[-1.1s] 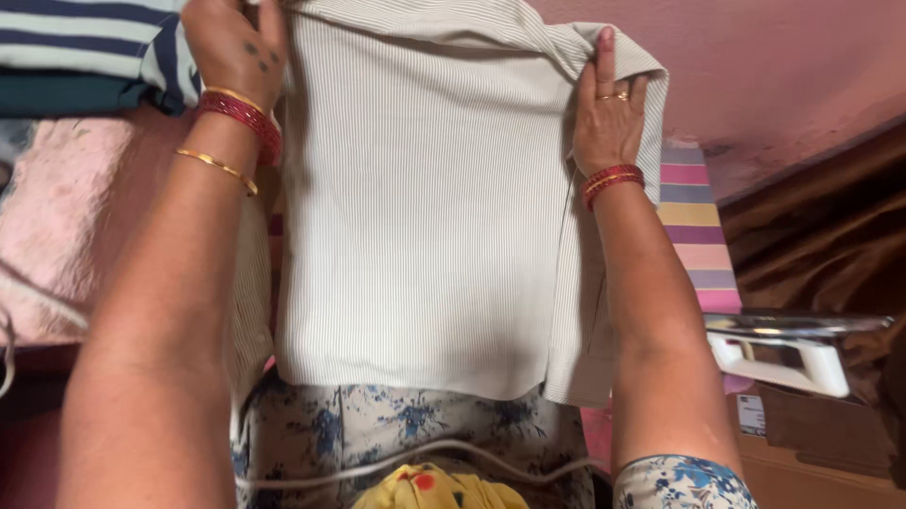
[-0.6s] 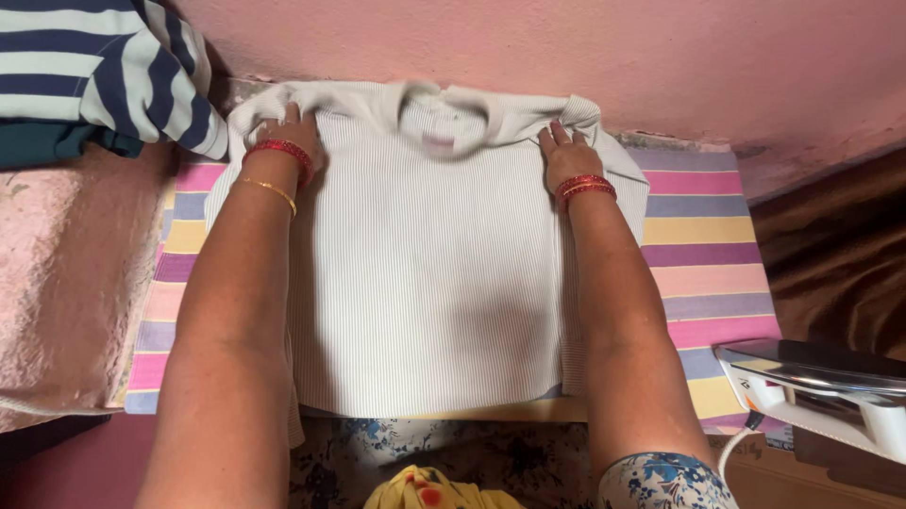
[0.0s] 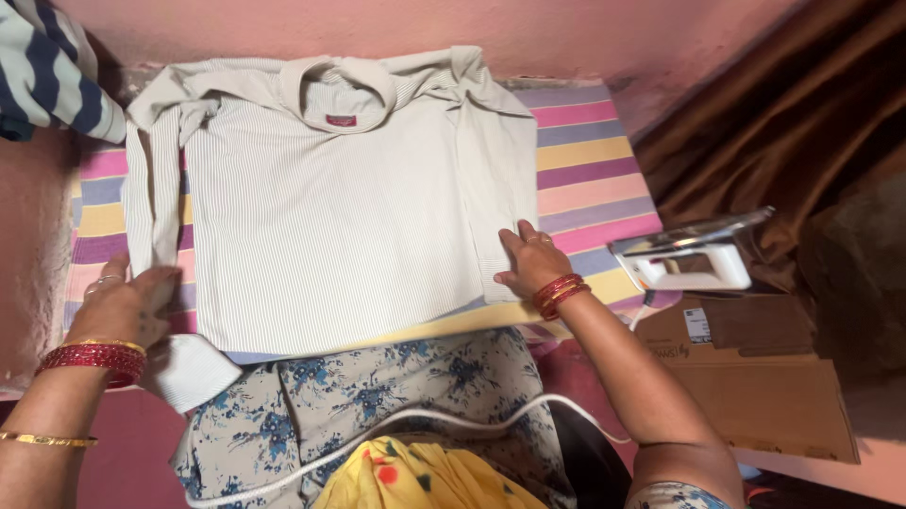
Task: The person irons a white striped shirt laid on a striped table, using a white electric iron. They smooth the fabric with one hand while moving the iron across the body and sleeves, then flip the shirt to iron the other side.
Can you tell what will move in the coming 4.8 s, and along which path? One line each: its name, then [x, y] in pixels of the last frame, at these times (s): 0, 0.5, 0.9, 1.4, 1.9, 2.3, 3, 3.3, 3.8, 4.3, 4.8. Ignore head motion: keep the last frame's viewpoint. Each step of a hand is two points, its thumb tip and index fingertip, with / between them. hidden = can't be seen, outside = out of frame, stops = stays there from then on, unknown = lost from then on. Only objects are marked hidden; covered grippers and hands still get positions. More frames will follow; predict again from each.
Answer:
white striped shirt: [340, 212] [355, 216] [348, 224] [346, 218] [345, 229] [354, 229] [347, 238] [342, 233] [335, 240] [343, 240] [357, 239]
left hand: [194, 330]/[182, 269] [202, 267]/[181, 257] [295, 338]/[258, 289] [264, 313]/[263, 312] [247, 312]/[261, 308] [235, 327]/[238, 324] [386, 360]/[390, 339] [476, 409]/[487, 389] [424, 318]/[413, 299] [414, 314]/[414, 314] [387, 345]/[381, 341]
right hand: [499, 276]/[505, 237] [582, 189]/[602, 157] [467, 310]/[468, 291] [423, 294]/[418, 289] [375, 340]/[396, 313] [390, 335]/[382, 325] [511, 263]/[538, 233] [473, 237]/[493, 215] [480, 199]/[482, 187] [498, 207]/[495, 195] [518, 255]/[514, 253]

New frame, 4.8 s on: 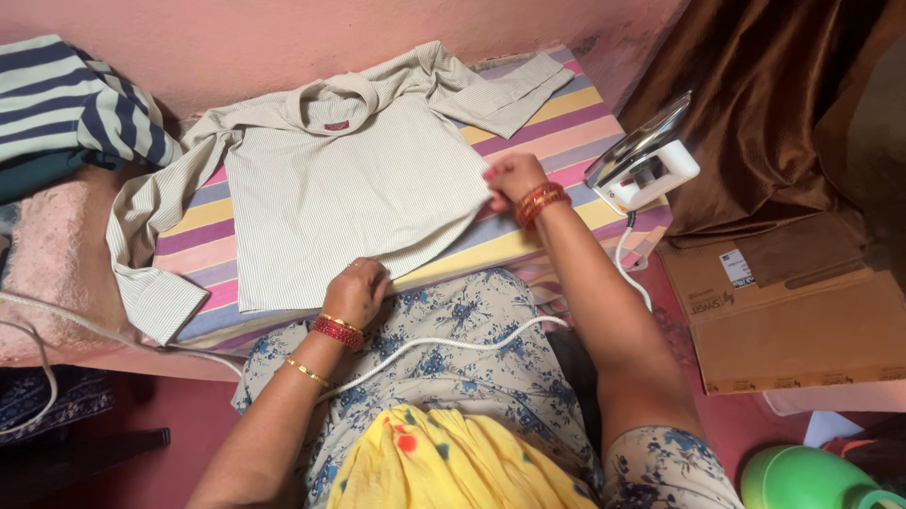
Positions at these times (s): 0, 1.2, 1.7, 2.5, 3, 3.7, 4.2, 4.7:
left hand: [386, 277]/[380, 275] [360, 218]/[356, 217] [371, 253]/[370, 251] [250, 309]/[249, 301] [260, 289]/[241, 299] [283, 263]/[270, 238] [269, 234]/[228, 219] [289, 166]/[259, 152]
right hand: [492, 182]/[489, 182] [397, 268]/[395, 266] [458, 229]/[465, 209] [512, 209]/[509, 205] [503, 208]/[515, 207] [464, 190]/[467, 175] [461, 178]/[495, 150] [415, 136]/[432, 106]

